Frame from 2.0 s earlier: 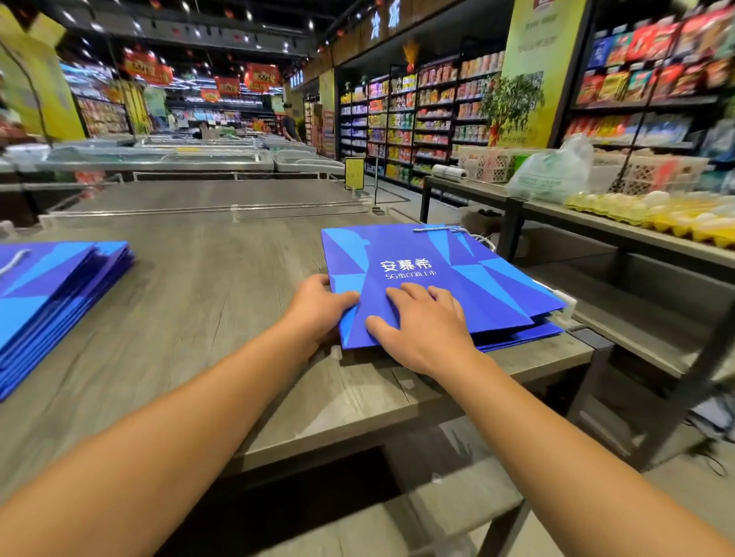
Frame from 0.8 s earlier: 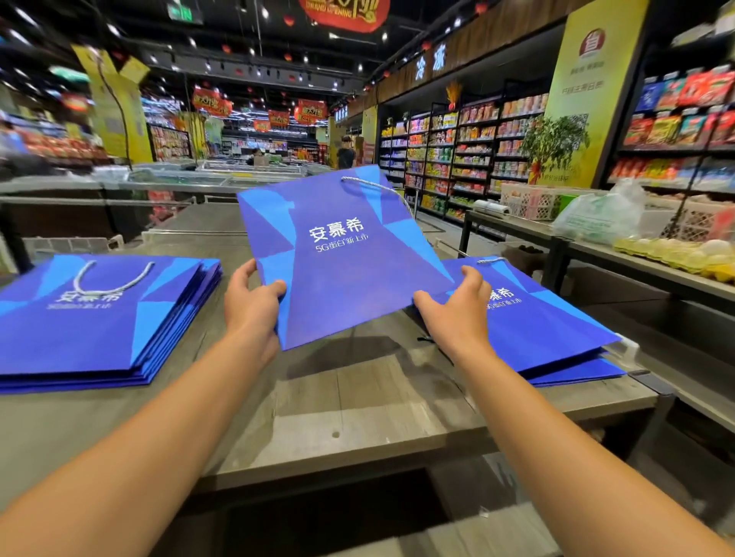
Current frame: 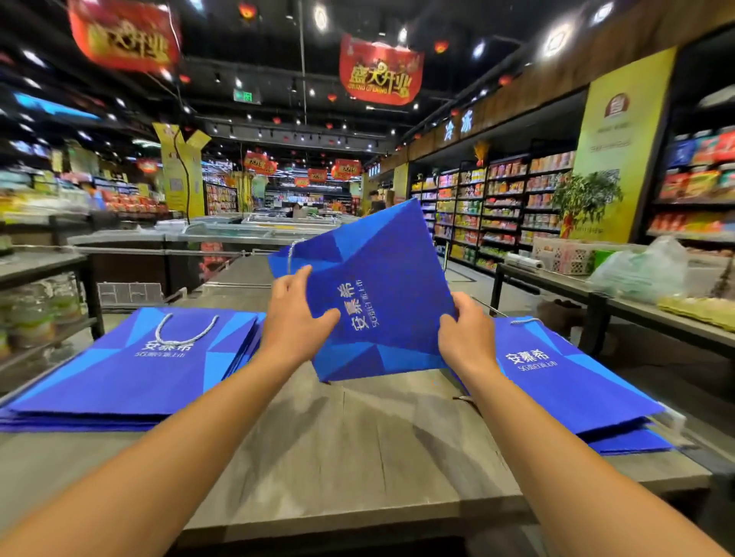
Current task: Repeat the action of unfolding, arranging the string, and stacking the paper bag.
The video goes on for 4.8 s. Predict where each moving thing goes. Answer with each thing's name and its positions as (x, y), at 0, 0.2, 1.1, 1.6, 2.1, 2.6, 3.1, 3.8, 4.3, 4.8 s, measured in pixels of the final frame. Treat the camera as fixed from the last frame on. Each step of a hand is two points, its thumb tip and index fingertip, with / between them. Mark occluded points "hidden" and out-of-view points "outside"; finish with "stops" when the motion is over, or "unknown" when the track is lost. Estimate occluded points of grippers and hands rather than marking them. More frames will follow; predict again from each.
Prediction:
blue paper bag with rope handles: (370, 296) (365, 292) (354, 281) (337, 353) (334, 354) (327, 358) (327, 361) (327, 356) (335, 358) (328, 360)
left hand: (335, 308)/(306, 266) (316, 290)/(296, 244) (287, 306)/(290, 291) (295, 371)/(287, 344) (300, 378)/(304, 373) (322, 383)/(308, 393) (302, 349)/(300, 357) (292, 330)/(298, 341) (310, 379)/(316, 372) (318, 383)/(320, 376)
right hand: (454, 320)/(437, 313) (457, 285)/(437, 279) (426, 293)/(439, 282) (388, 353)/(397, 337) (341, 399)/(315, 396) (335, 351)/(337, 361) (335, 349)/(334, 348) (321, 372)/(318, 371) (359, 361)/(362, 367) (350, 367)/(351, 369)

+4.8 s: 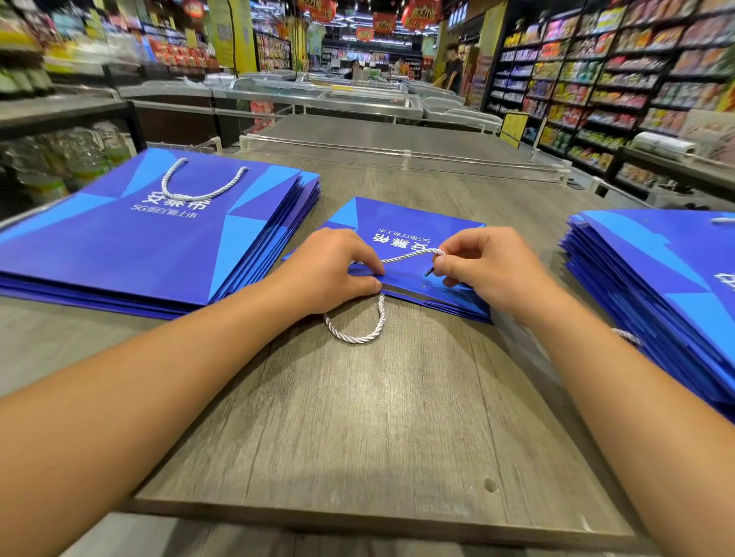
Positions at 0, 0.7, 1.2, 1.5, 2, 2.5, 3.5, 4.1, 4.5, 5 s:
blue paper bag with rope handles: (402, 249) (402, 242) (401, 243) (408, 241) (397, 244) (408, 242) (423, 275) (428, 281) (444, 292) (416, 262)
left hand: (384, 281)/(387, 270) (384, 273)/(383, 273) (378, 258)/(374, 265) (375, 248)/(376, 247) (404, 268)/(396, 270) (394, 290)/(389, 295) (406, 305)/(374, 271) (417, 311)/(388, 266) (419, 319)/(402, 274) (396, 278)/(362, 271)
right hand: (435, 264)/(436, 267) (418, 270)/(418, 269) (425, 278)/(414, 270) (432, 251)/(451, 279) (412, 250)/(441, 283) (446, 247)/(454, 273) (451, 241)/(447, 232) (431, 257)/(434, 267) (448, 234)/(460, 249) (459, 241)/(465, 253)

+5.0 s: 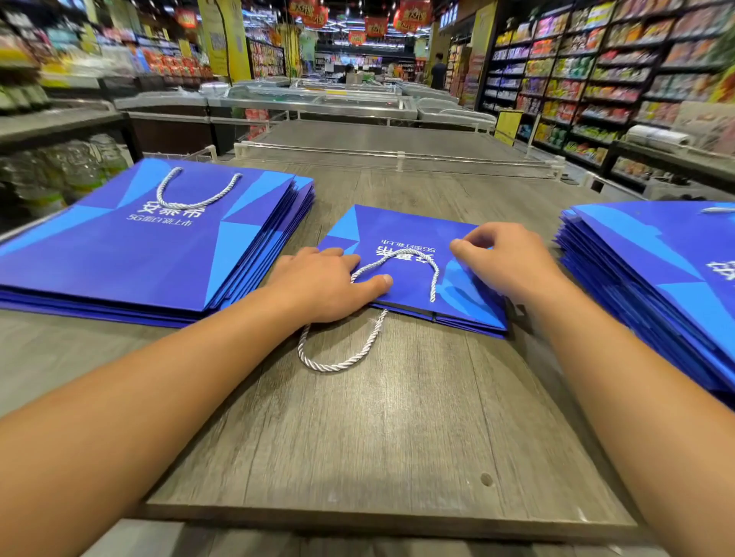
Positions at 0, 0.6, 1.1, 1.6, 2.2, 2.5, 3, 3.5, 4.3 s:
blue paper bag with rope handles: (410, 262) (409, 240) (431, 210) (409, 119) (353, 168) (379, 215) (406, 245) (406, 252) (402, 251)
left hand: (391, 279)/(357, 273) (379, 265)/(354, 245) (397, 249)/(390, 207) (315, 157)/(311, 193) (297, 183)/(308, 190) (344, 220)/(343, 236) (375, 269)/(367, 282) (376, 297)/(378, 274) (379, 264)/(371, 278)
right hand: (452, 240)/(459, 252) (475, 243)/(488, 233) (458, 190)/(461, 192) (407, 223)/(464, 121) (414, 274)/(411, 274) (449, 232)/(443, 224) (464, 224)/(444, 226) (425, 263)/(410, 264) (416, 276)/(399, 264)

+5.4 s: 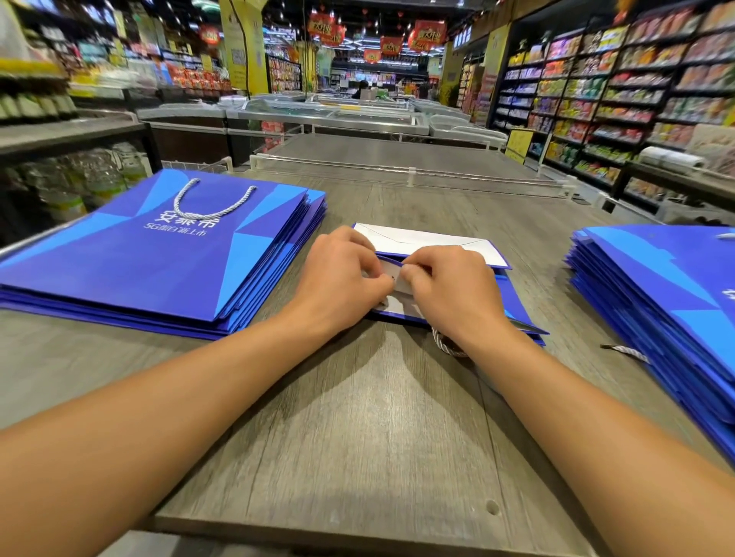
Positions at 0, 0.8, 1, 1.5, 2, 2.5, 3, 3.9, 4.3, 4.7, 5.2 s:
blue paper bag with rope handles: (419, 266) (420, 272) (422, 274) (441, 306) (443, 307) (445, 312) (418, 286) (413, 243) (427, 213) (435, 215) (413, 170)
left hand: (384, 275)/(383, 285) (397, 314)/(397, 281) (389, 312)/(393, 280) (387, 315)/(392, 306) (413, 321)/(389, 276) (415, 324)/(393, 280) (391, 292)/(358, 273) (359, 222)/(343, 241) (332, 187)/(325, 200) (334, 225)/(338, 213) (282, 140)/(286, 192)
right hand: (407, 263)/(401, 271) (447, 242)/(442, 234) (456, 244)/(454, 240) (450, 278)/(447, 266) (464, 245)/(465, 231) (471, 227)/(472, 220) (469, 255)/(466, 262) (501, 266)/(498, 233) (522, 225)/(515, 239) (538, 222)/(522, 236) (488, 233)/(488, 223)

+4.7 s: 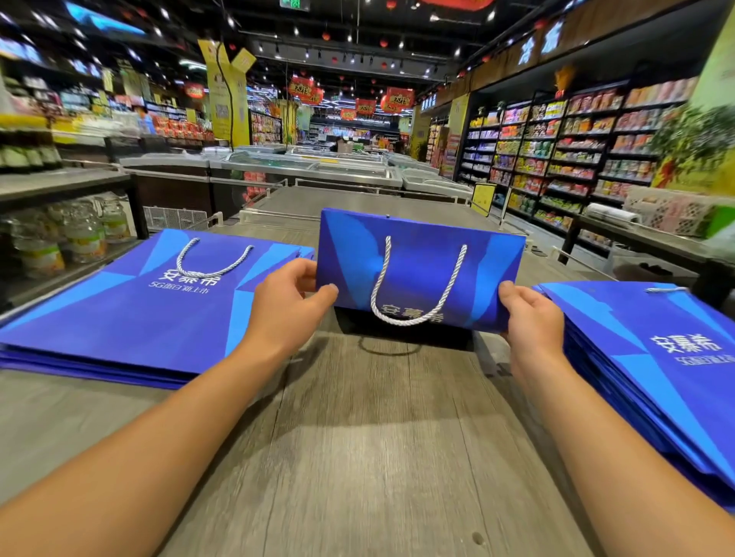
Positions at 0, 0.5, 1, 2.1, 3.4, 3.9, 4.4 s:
blue paper bag with rope handles: (416, 276) (398, 240) (390, 275) (404, 368) (410, 369) stops
left hand: (330, 285)/(333, 274) (292, 221)/(289, 258) (329, 286)/(320, 262) (382, 363)/(357, 330) (392, 372)/(351, 320) stops
right hand: (501, 281)/(488, 292) (461, 291)/(460, 282) (459, 295)/(456, 306) (426, 354)/(435, 355) (437, 341)/(459, 324) (399, 347)/(381, 334) (449, 330)/(451, 310)

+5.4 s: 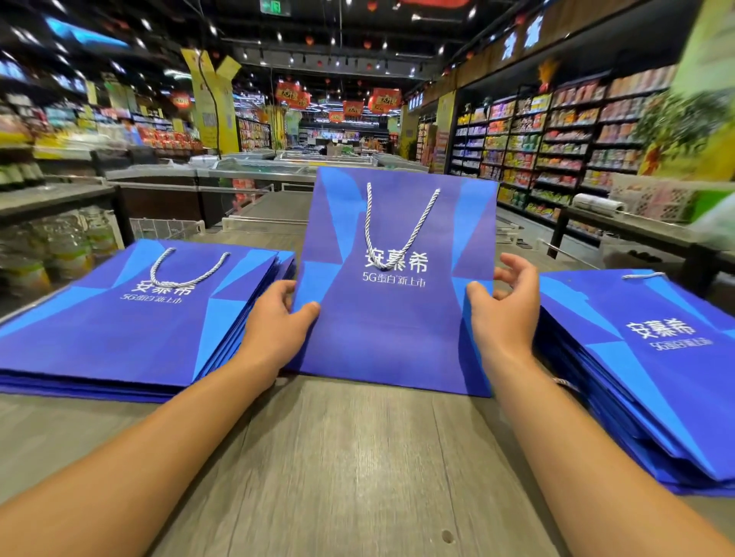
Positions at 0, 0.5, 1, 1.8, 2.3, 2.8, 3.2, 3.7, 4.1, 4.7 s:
blue paper bag with rope handles: (396, 279) (367, 259) (266, 247) (173, 306) (172, 301) (151, 295) stops
blue paper bag with rope handles: (672, 348) (672, 348) (672, 348) (672, 348) (672, 348) (672, 348) (713, 388) (597, 343) (368, 336) (366, 375)
left hand: (314, 303)/(307, 289) (290, 285)/(274, 256) (167, 259)/(143, 231) (105, 309)/(90, 308) (170, 308)/(160, 279) (414, 345)/(395, 303) (487, 334)/(445, 296) (427, 287)/(437, 280) (382, 346)/(383, 346) (340, 392)/(336, 372)
right hand: (476, 283)/(502, 256) (418, 296)/(453, 278) (289, 303)/(329, 272) (177, 328)/(224, 309) (239, 307)/(266, 276) (509, 348)/(542, 309) (610, 402)/(575, 378) (556, 422)/(560, 364) (482, 359)/(487, 330) (439, 417)/(436, 381)

